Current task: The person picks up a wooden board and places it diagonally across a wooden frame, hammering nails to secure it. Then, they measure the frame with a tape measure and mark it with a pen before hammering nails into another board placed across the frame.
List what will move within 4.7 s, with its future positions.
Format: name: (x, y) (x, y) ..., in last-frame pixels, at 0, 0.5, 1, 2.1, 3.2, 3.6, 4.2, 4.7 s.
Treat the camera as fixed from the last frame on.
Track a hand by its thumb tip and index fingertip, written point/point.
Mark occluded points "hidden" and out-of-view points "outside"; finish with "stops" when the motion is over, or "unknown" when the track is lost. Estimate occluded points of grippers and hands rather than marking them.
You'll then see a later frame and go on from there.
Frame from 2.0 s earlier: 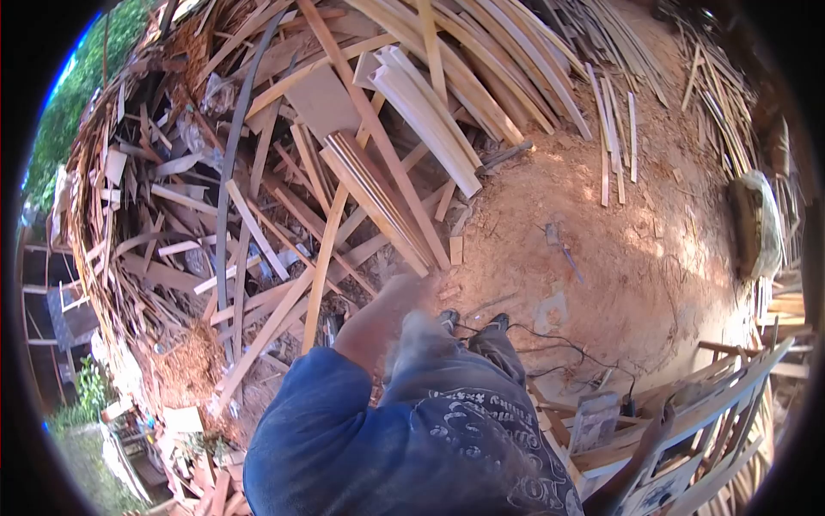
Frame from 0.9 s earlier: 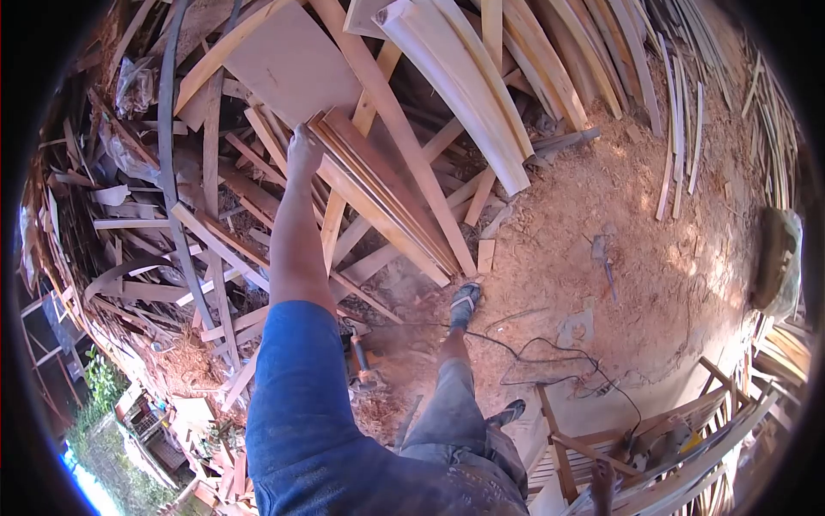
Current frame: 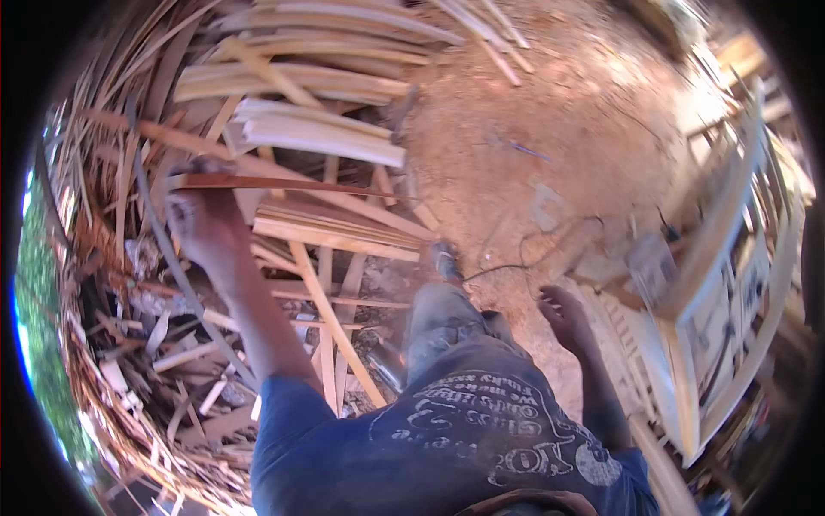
flat light wooden board: (277, 184) (539, 325) (662, 351) (703, 334) (720, 344) (726, 348) stops
small bunch of nails: hidden hidden hidden hidden hidden hidden (749, 302) (752, 322)
left hand: (174, 193)/(189, 165) (608, 268)/(645, 256) (715, 209)/(713, 212) (728, 203)/(721, 196) (734, 206)/(724, 200) (752, 289)/(752, 272) (709, 378)/(708, 371) (740, 377)/(738, 374)
right hand: (542, 304)/(543, 292) (622, 427)/(611, 417) (669, 471)/(668, 465) (689, 440)/(702, 439) (688, 441)/(699, 436) (746, 347)/(744, 347) (751, 307)/(752, 305) (750, 325)/(748, 323)

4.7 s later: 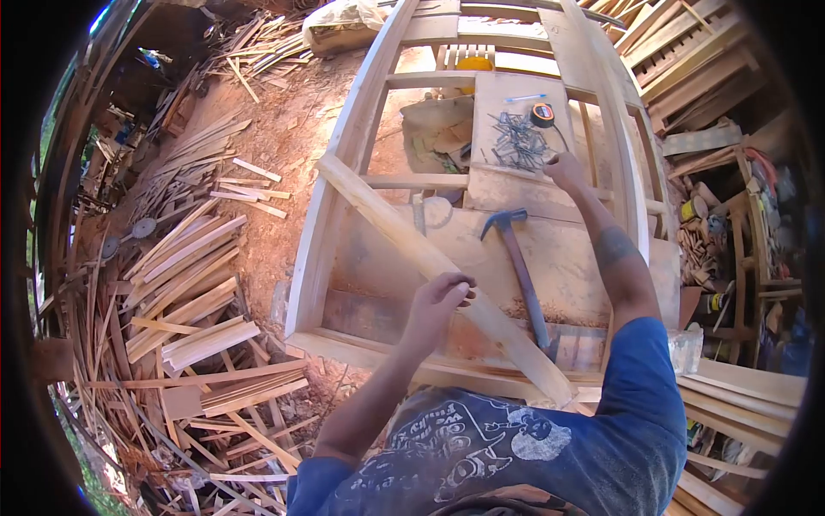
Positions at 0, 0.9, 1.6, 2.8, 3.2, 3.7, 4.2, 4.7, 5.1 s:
flat light wooden board: (441, 272) (441, 272) (441, 272) (441, 272) (463, 285) (457, 285) (458, 299) stops
claw hammer with wooden handle: (521, 271) (521, 271) (582, 251) (514, 505) (511, 506) (507, 497) (518, 498) (559, 499) (560, 480)
small bunch of nails: (548, 163) (468, 295) (359, 359) hidden hidden hidden (554, 388) (547, 393) (546, 391)
left hand: (464, 289)/(473, 284) (442, 276)/(466, 276) (356, 349)/(369, 338) (519, 361)/(522, 352) (526, 360)/(535, 352) (518, 351)/(524, 345) (550, 393)/(554, 383) (546, 397)/(552, 392) (547, 397)/(554, 390)
right hand: (546, 169)/(548, 169) (476, 262)/(487, 256) (573, 259)/(578, 265) (507, 506)/(506, 503) (507, 504)/(506, 503) (499, 495)/(501, 494) (511, 498)/(507, 498) (540, 510)/(545, 507) (553, 490)/(556, 493)

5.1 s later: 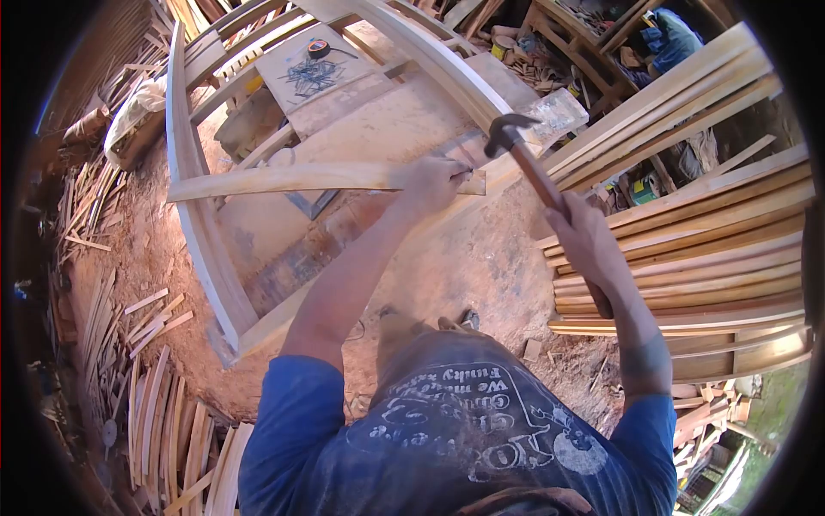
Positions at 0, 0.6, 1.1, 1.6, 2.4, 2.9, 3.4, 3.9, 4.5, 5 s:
claw hammer with wooden handle: (549, 200) (556, 164) (585, 132) (622, 154) (584, 194) (587, 199) (663, 222) (709, 148) (530, 187) (454, 132)
small bunch of nails: (462, 173) (431, 148) (428, 148) (425, 147) (418, 152) (417, 150) (418, 147) (417, 146) hidden hidden
left hand: (467, 174)/(468, 169) (425, 136)/(434, 141) (423, 139)/(431, 146) (418, 134)/(426, 141) (405, 130)/(413, 137) (409, 130)/(412, 137) (409, 129)/(414, 137) (407, 135)/(416, 132) (461, 316)/(460, 310) (284, 260)/(287, 249)
right hand: (553, 207)/(562, 217) (566, 186)/(572, 193) (588, 160)/(591, 173) (619, 175)/(616, 190) (578, 211)/(574, 212) (568, 219)/(574, 217) (579, 227)/(582, 220) (679, 155)/(657, 162) (542, 209)/(551, 213) (467, 153)/(477, 163)

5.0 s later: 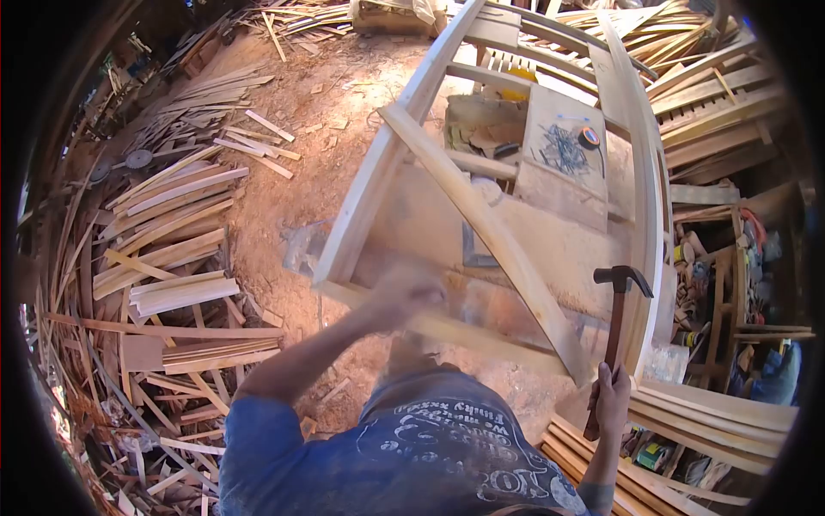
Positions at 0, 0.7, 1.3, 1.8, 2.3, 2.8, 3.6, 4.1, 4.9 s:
flat light wooden board: (490, 232) (473, 211) (464, 195) (452, 183) (438, 171) stops
claw hammer with wooden handle: (614, 342) (478, 144) (419, 84) (411, 108) (566, 213) (616, 297) (630, 338) (608, 306) (514, 222)
metal try square: (472, 252) (472, 252) (472, 252) (472, 252) (472, 252) (472, 252) (428, 258) (372, 265) (363, 236)
left hand: (435, 298)/(443, 290) (387, 106)/(390, 102) (384, 110)/(390, 102) (386, 110)/(392, 102) (423, 197)/(426, 195) (512, 261)/(516, 254) (412, 237)/(423, 234) (385, 296)/(387, 294) (386, 290)/(381, 290)
right hand: (604, 364)/(601, 376) (472, 169)/(475, 182) (414, 102)/(426, 103) (419, 120)/(433, 125) (553, 237)/(551, 252) (603, 321)/(597, 333) (620, 353)/(614, 361) (600, 319)/(593, 330) (503, 241)/(503, 253)

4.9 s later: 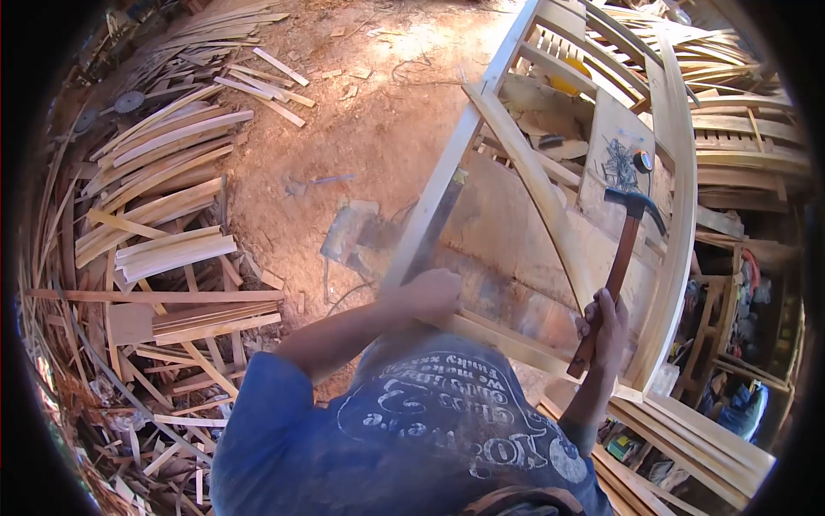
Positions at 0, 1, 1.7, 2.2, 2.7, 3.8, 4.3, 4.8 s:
flat light wooden board: (544, 196) (544, 196) (544, 196) (544, 196) (544, 196) (532, 187) (534, 182) (533, 218)
claw hammer with wooden handle: (616, 273) (599, 233) (607, 240) (616, 240) (564, 190) (524, 147) (528, 155) (520, 145)
left hand: (459, 303)/(449, 299) (450, 300)/(446, 300) (452, 297)/(445, 298) (458, 294)/(450, 298) (460, 79)/(463, 93) (467, 86)/(468, 101) (463, 87)/(466, 102) (463, 189)/(466, 189)
right hand: (604, 290)/(597, 298) (588, 243)/(582, 253) (596, 254)/(589, 264) (605, 254)/(599, 263) (559, 198)/(559, 214) (521, 151)/(527, 152) (528, 166)/(532, 174) (516, 170)/(527, 167)

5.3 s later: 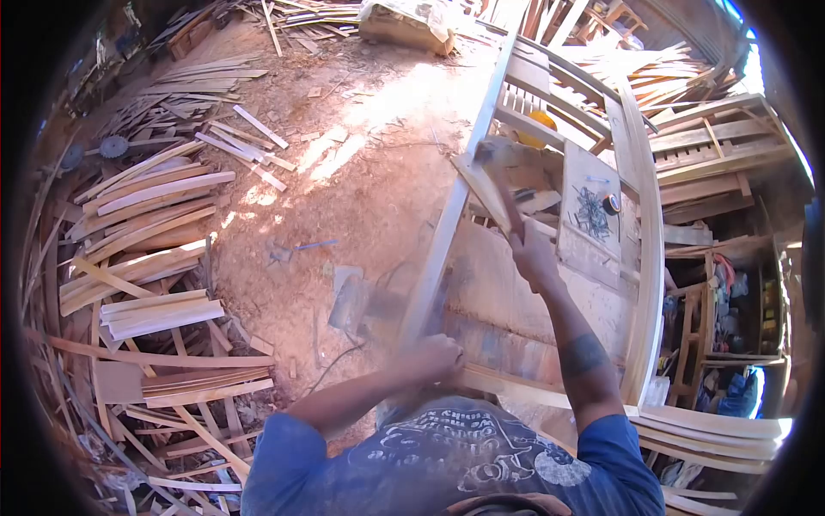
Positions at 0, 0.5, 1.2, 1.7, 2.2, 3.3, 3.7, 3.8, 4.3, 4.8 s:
claw hammer with wooden handle: (511, 213) (597, 156) (604, 296) (599, 309) (599, 309) hidden hidden hidden hidden hidden
metal try square: (436, 316) (463, 314) (540, 291) (555, 283) (555, 283) hidden hidden hidden hidden hidden
large rectangular wooden frame: (557, 230) (557, 230) (557, 230) (569, 240) (555, 259) (549, 129) (549, 129) (549, 129) (549, 129) hidden
left hand: (458, 367)/(451, 364) (489, 358)/(480, 358) (560, 343)/(558, 343) (506, 377)/(498, 375) (483, 465)/(481, 455) (217, 349)/(221, 351) (178, 212)/(182, 215) (185, 195)/(188, 199) (199, 183)/(200, 185) (196, 179)/(196, 179)
right hand: (517, 226)/(525, 228) (588, 213)/(591, 210) (619, 330)/(623, 328) (609, 379)/(604, 386) (605, 417)/(607, 423) (261, 154)/(267, 150) (217, 173)/(224, 171) (228, 170)/(236, 168) (257, 167)/(263, 170) (245, 155)/(247, 151)

